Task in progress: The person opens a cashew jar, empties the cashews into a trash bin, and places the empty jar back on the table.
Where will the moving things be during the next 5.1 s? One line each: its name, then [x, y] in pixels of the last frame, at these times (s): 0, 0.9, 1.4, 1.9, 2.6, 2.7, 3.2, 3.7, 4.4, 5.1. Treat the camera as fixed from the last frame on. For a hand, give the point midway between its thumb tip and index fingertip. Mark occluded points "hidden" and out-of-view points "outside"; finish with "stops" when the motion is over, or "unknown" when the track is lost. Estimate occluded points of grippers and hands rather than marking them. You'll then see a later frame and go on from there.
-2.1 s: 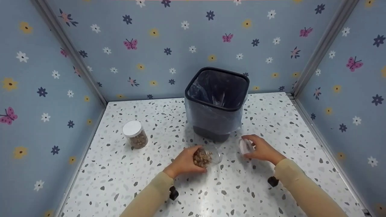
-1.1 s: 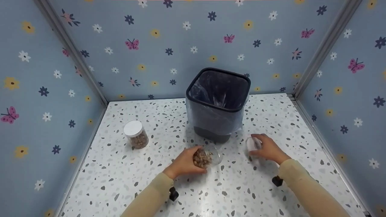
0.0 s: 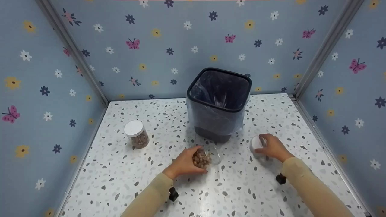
right hand: [252, 140] [253, 146] [252, 144] [252, 144] [252, 142] [253, 142] [253, 136] [253, 128] [252, 122] [252, 115]

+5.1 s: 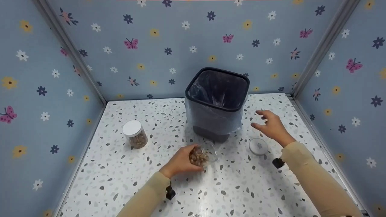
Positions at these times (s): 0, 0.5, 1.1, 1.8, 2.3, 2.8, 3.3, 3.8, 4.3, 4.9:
clear plastic cashew jar: [203, 155] [202, 154] [201, 154] [201, 152] [200, 152] [199, 152] [198, 151] [197, 149] [194, 145] [192, 137]
left hand: [198, 154] [197, 153] [197, 153] [197, 152] [196, 152] [195, 151] [194, 151] [193, 149] [191, 145] [188, 136]
right hand: [250, 115] [249, 109] [250, 103] [250, 98] [246, 93] [243, 89] stops

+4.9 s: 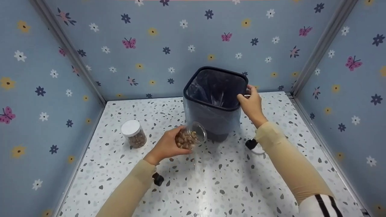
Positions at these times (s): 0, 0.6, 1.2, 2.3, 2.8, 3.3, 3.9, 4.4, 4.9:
clear plastic cashew jar: [191, 136] [187, 127] [183, 119] [182, 103] [183, 97] [183, 90] [185, 85] [187, 84] [187, 83]
left hand: [187, 136] [183, 127] [179, 119] [178, 105] [178, 98] [177, 92] [178, 85] [179, 84] [180, 82]

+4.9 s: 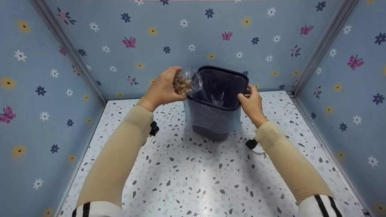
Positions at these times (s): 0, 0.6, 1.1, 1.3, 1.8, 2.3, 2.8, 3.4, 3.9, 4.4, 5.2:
left hand: [180, 81] [181, 80] [182, 80] [181, 80] [181, 79] [181, 78] [182, 78] [183, 77] [185, 76] [186, 76] [187, 74]

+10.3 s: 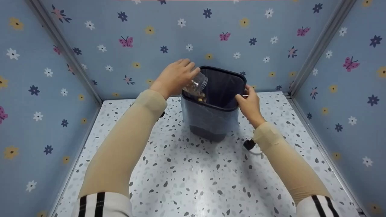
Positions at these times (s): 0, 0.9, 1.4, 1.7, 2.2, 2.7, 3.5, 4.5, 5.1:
clear plastic cashew jar: [195, 83] [197, 82] [197, 84] [196, 84] [195, 85] [197, 82] [194, 82] [189, 83] [187, 84]
left hand: [187, 73] [188, 72] [191, 73] [193, 72] [193, 74] [193, 70] [185, 72] [179, 76] [177, 79]

